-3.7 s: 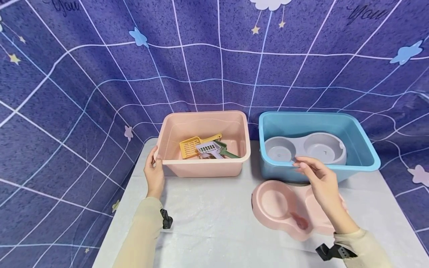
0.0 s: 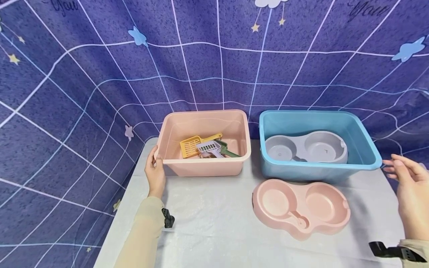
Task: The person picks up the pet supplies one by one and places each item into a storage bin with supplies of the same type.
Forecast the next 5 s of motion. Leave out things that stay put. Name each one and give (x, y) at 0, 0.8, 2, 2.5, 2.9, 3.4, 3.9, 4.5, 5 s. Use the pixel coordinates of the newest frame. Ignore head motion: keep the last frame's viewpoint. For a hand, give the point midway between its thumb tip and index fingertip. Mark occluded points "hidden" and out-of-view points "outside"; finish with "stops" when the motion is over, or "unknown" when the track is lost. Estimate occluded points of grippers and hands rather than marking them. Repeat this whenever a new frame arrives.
left hand: (153, 150) (153, 150) (153, 150) (153, 150) (153, 150) (153, 150) (148, 153) (147, 163) (184, 180)
right hand: (388, 157) (389, 154) (372, 151) stops

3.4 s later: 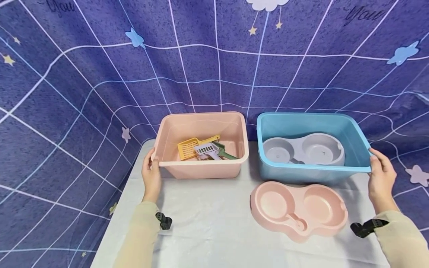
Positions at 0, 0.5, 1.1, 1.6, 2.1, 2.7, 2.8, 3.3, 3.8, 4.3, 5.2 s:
left hand: (150, 152) (145, 155) (144, 165) (181, 182) (212, 195) (231, 201) (232, 201) (241, 200) (248, 198) (252, 194) (254, 193)

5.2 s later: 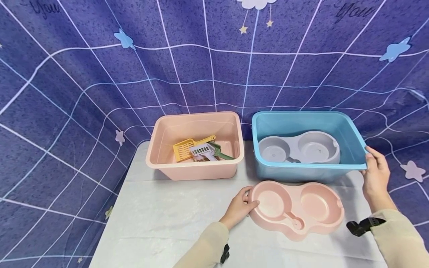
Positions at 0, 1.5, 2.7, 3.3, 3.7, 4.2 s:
pink double pet bowl: (296, 208) (296, 208) (287, 208) (280, 208) stops
left hand: (251, 193) (250, 192) (238, 194) (231, 194) (227, 194) (226, 193)

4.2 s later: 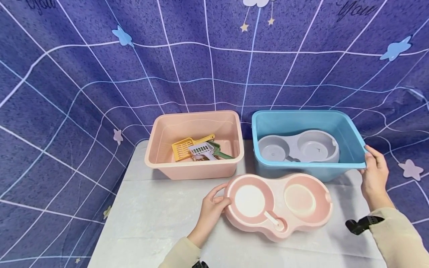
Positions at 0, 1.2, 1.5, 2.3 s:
pink double pet bowl: (278, 205) (288, 206) (291, 208) (298, 204)

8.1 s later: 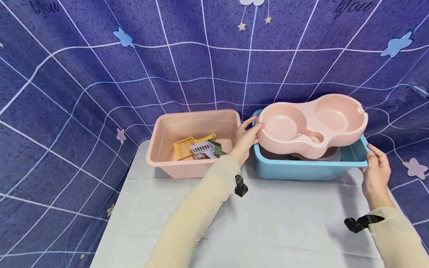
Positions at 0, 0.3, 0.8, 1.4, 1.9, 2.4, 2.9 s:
pink double pet bowl: (312, 125) (311, 124) (311, 127) (309, 133) (306, 135) (306, 136) (304, 138)
left hand: (256, 120) (257, 119) (261, 117) (263, 118) (264, 120) (264, 124) (255, 127)

